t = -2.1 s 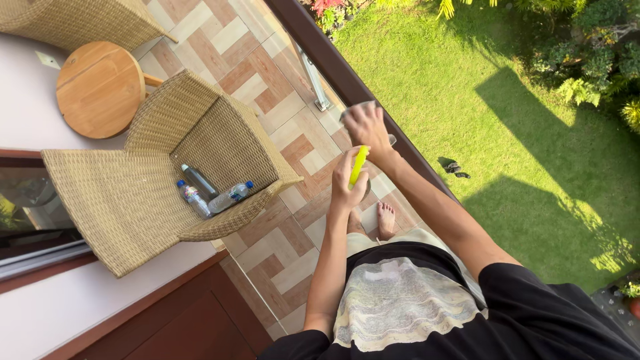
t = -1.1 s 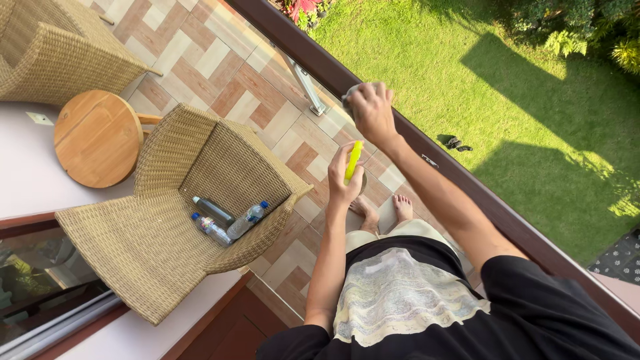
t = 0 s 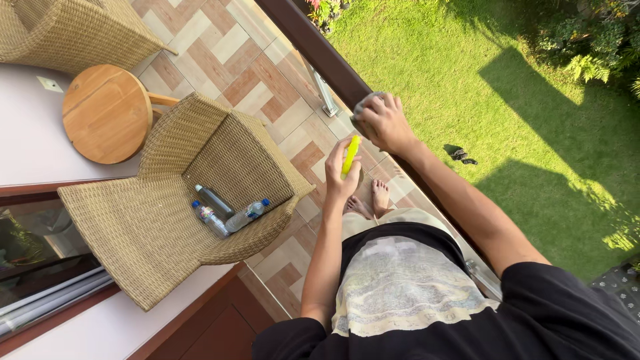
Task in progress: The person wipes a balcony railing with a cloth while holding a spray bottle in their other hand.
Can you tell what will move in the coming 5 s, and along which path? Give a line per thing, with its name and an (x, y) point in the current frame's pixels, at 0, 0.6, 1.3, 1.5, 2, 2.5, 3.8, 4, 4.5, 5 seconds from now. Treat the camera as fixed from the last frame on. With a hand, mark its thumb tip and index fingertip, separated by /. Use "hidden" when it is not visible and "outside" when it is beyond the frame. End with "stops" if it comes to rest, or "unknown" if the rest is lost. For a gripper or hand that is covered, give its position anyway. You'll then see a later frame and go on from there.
spray bottle with yellow trigger head: (351, 163) (361, 166) (347, 157) (345, 155) (338, 150) (337, 148) (323, 131) stops
grey cleaning cloth: (367, 108) (363, 110) (356, 87) (345, 98) (351, 95) (346, 89) (353, 71) (336, 75) (339, 68) (328, 72)
left hand: (355, 161)/(357, 140) (364, 166)/(368, 146) (348, 154)/(349, 132) (347, 152)/(350, 130) (340, 149)/(339, 128) (339, 145)/(338, 124) (326, 128)/(327, 108) (323, 130)/(326, 109) (321, 133)/(325, 113) (323, 132)/(322, 108)
right hand: (365, 123)/(363, 116) (361, 138)/(357, 130) (354, 90)/(354, 85) (341, 119)/(334, 113) (347, 105)/(350, 101) (343, 110)/(336, 104) (348, 72)/(349, 68) (333, 91)/(329, 83) (334, 76)/(332, 70) (327, 85)/(321, 78)

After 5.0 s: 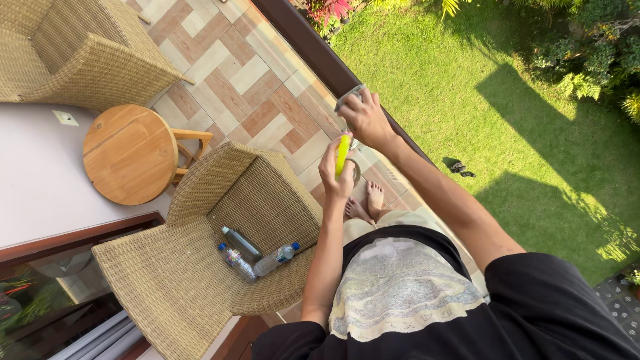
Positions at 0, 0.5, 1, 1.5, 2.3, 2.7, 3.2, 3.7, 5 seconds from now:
spray bottle with yellow trigger head: (344, 162) (365, 165) (363, 166) (342, 167) (327, 163) (322, 160) (317, 160) (316, 162) (355, 176)
grey cleaning cloth: (350, 99) (392, 119) (382, 130) (349, 104) (345, 90) (352, 106) (344, 110) (345, 105) (379, 149)
left hand: (348, 161)/(348, 138) (369, 163)/(370, 144) (366, 164)/(369, 154) (345, 163)/(347, 144) (329, 158)/(334, 139) (328, 155)/(332, 138) (320, 157)/(327, 139) (319, 160)/(326, 142) (359, 176)/(374, 163)
right hand: (348, 111)/(342, 105) (405, 101)/(392, 94) (390, 111)/(381, 106) (343, 118)/(342, 111) (343, 102)/(339, 98) (348, 120)/(342, 115) (338, 122)/(334, 116) (339, 113)/(338, 107) (372, 164)/(372, 155)

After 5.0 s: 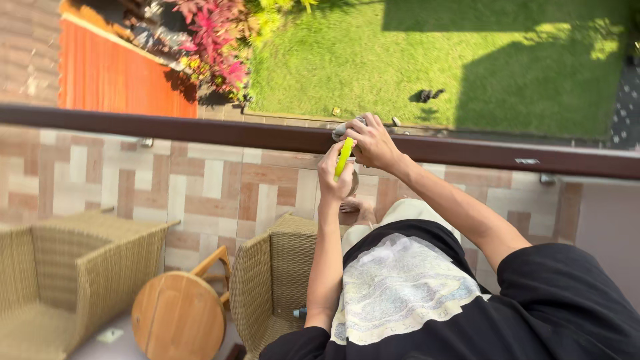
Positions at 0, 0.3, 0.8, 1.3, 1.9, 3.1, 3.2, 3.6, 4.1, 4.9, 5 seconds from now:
spray bottle with yellow trigger head: (345, 165) (393, 163) (456, 156) (488, 122) (484, 118) (477, 109) (481, 109) (484, 114) (499, 126) (492, 124) (498, 125)
grey cleaning cloth: (347, 129) (413, 125) (512, 116) (528, 93) (512, 90) (557, 81) (518, 78) (533, 74) (531, 92) (561, 92) (533, 84)
left hand: (348, 162)/(350, 142) (397, 162)/(410, 143) (464, 156)/(484, 139) (492, 120)/(520, 112) (489, 117)/(518, 112) (482, 108)/(510, 103) (484, 110)/(513, 105) (487, 115)/(518, 111) (498, 128)/(531, 131) (490, 124)/(523, 123) (495, 124)/(525, 123)
right hand: (353, 145)/(345, 138) (408, 145)/(408, 138) (499, 117)/(505, 111) (522, 99)/(531, 94) (497, 98)/(503, 89) (537, 80)/(546, 74) (499, 82)/(506, 76) (520, 79)/(523, 71) (508, 98)/(518, 88) (549, 93)/(557, 88) (517, 95)/(525, 87)

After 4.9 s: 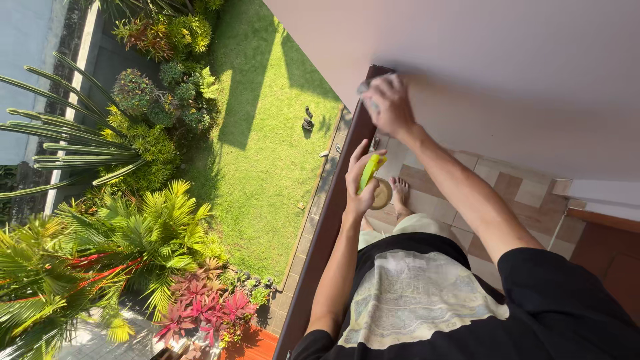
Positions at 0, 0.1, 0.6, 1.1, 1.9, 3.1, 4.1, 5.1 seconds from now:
spray bottle with yellow trigger head: (372, 181) (374, 178) (373, 175) (368, 182) (361, 181) (396, 165) (448, 150) (414, 168)
grey cleaning cloth: (372, 93) (357, 116) (369, 109) (369, 116) (370, 122) (378, 109) (415, 99) (390, 92)
left hand: (372, 180)/(381, 156) (373, 178)/(381, 155) (373, 178)/(373, 148) (369, 183)/(373, 159) (358, 179)/(359, 156) (394, 160)/(392, 139) (445, 150)/(426, 125) (413, 165)/(410, 146)
right hand: (369, 102)/(366, 98) (362, 128)/(357, 124) (369, 124)/(364, 118) (368, 128)/(367, 125) (376, 135)/(368, 133) (382, 122)/(367, 115) (421, 114)/(413, 111) (396, 103)/(384, 95)

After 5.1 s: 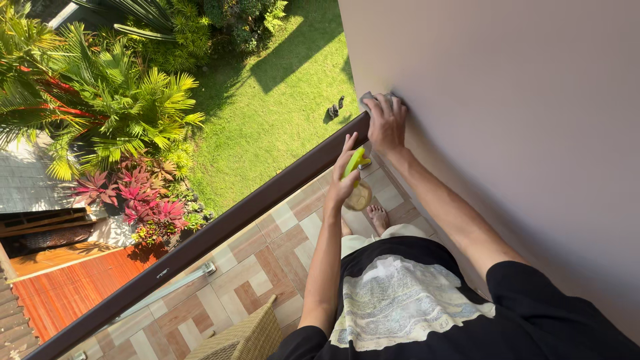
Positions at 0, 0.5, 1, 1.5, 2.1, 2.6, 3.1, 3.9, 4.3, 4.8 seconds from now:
spray bottle with yellow trigger head: (355, 177) (350, 178) (365, 179) (381, 184) (387, 194) (381, 194) (378, 196) (364, 200) (355, 204) (351, 211)
grey cleaning cloth: (373, 101) (369, 109) (366, 124) (378, 135) (386, 135) (382, 141) (378, 130) (328, 157) (331, 144) (314, 164)
left hand: (355, 174)/(363, 156) (352, 179)/(362, 160) (366, 177)/(367, 149) (380, 185)/(379, 161) (384, 194)/(372, 169) (377, 192)/(368, 169) (375, 195)/(364, 173) (363, 199)/(348, 183) (352, 201)/(336, 187) (349, 209)/(330, 195)
right hand: (372, 113)/(366, 99) (363, 125)/(356, 117) (365, 136)/(360, 131) (380, 147)/(373, 145) (390, 140)/(380, 139) (386, 146)/(377, 145) (379, 134)/(371, 131) (335, 162)/(327, 161) (333, 147)/(324, 144) (318, 163)/(307, 164)

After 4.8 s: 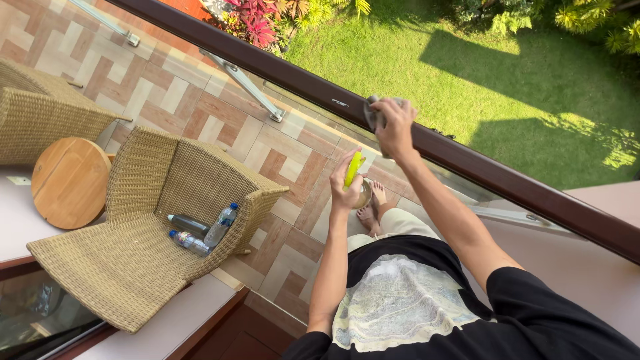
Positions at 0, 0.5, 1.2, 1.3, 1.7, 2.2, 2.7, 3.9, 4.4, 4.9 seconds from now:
spray bottle with yellow trigger head: (355, 178) (343, 166) (321, 146) (317, 145) (294, 134) (268, 134) (257, 127) (257, 104) (239, 101) (218, 99)
grey cleaning cloth: (378, 112) (338, 100) (310, 96) (316, 98) (286, 93) (273, 87) (262, 88) (246, 50) (224, 50) (216, 50)
left hand: (356, 175)/(359, 149) (343, 162)/(339, 139) (321, 142)/(312, 121) (316, 141)/(308, 120) (295, 131)/(289, 113) (270, 129)/(260, 109) (258, 125)/(254, 107) (256, 100)/(250, 86) (239, 98)/(232, 82) (217, 93)/(211, 78)
right hand: (381, 115)/(374, 106) (341, 104)/(333, 96) (315, 106)/(303, 105) (317, 111)/(306, 106) (292, 108)/(280, 102) (281, 100)/(268, 102) (257, 79)/(251, 76) (254, 54)/(242, 46) (228, 48)/(219, 46) (218, 52)/(209, 48)

